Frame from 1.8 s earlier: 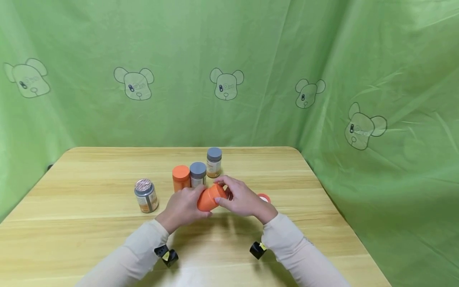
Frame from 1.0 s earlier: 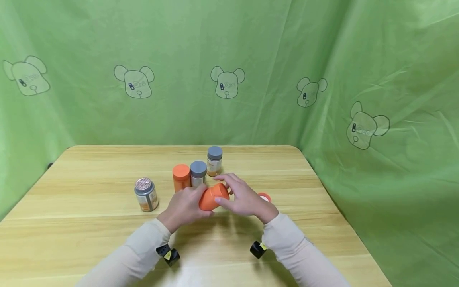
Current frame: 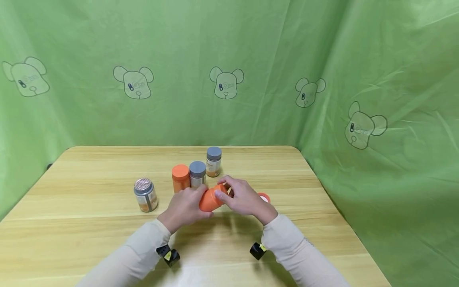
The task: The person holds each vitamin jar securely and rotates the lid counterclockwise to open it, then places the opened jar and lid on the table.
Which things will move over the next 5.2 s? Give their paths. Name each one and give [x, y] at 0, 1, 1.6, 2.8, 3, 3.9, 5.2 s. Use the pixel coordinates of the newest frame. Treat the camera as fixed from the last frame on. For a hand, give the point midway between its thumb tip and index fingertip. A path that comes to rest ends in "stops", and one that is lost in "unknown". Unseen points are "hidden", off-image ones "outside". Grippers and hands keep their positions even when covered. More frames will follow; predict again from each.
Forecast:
orange vitamin jar: [209, 200] [208, 200] [208, 200] [205, 199] [204, 198] [184, 200] [169, 200]
orange jar lid: [221, 192] [221, 192] [222, 192] [227, 186] [232, 186] [253, 195] [258, 215]
left hand: [223, 202] [223, 202] [223, 202] [219, 201] [218, 200] [201, 202] [184, 201]
right hand: [227, 188] [225, 190] [225, 191] [232, 185] [236, 184] [265, 198] [272, 219]

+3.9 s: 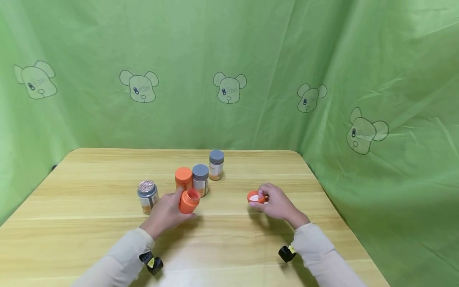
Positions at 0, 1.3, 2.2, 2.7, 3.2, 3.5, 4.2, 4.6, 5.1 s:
orange vitamin jar: [189, 202] [174, 201] [163, 192] [160, 190] stops
orange jar lid: [255, 198] [260, 218] [263, 209] stops
foil-sealed labeled jar: [148, 196] [148, 196] [139, 187] stops
left hand: [203, 205] [187, 203] [176, 197] [173, 192] [173, 190] [173, 187] [183, 174] [195, 171] [196, 176]
right hand: [267, 202] [274, 222] [277, 217] [278, 213] [277, 211] [277, 207] [268, 198] [260, 195] [255, 197]

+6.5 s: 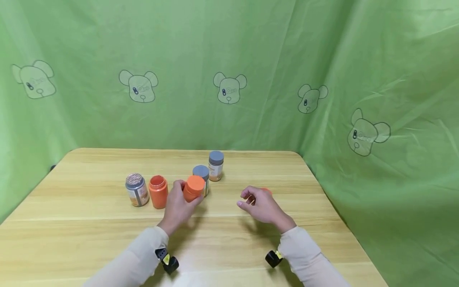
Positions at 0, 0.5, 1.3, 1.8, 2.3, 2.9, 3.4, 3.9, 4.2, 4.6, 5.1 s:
orange vitamin jar: [191, 193] [201, 200] [210, 204] stops
orange jar lid: [196, 184] [209, 193] [219, 199] [224, 202] stops
left hand: [206, 189] [218, 198] [227, 203] [232, 207] stops
right hand: [251, 200] [245, 199] [234, 194] [229, 200] [230, 196] [230, 197] [230, 197] [229, 198] [230, 197] [225, 197] [226, 197]

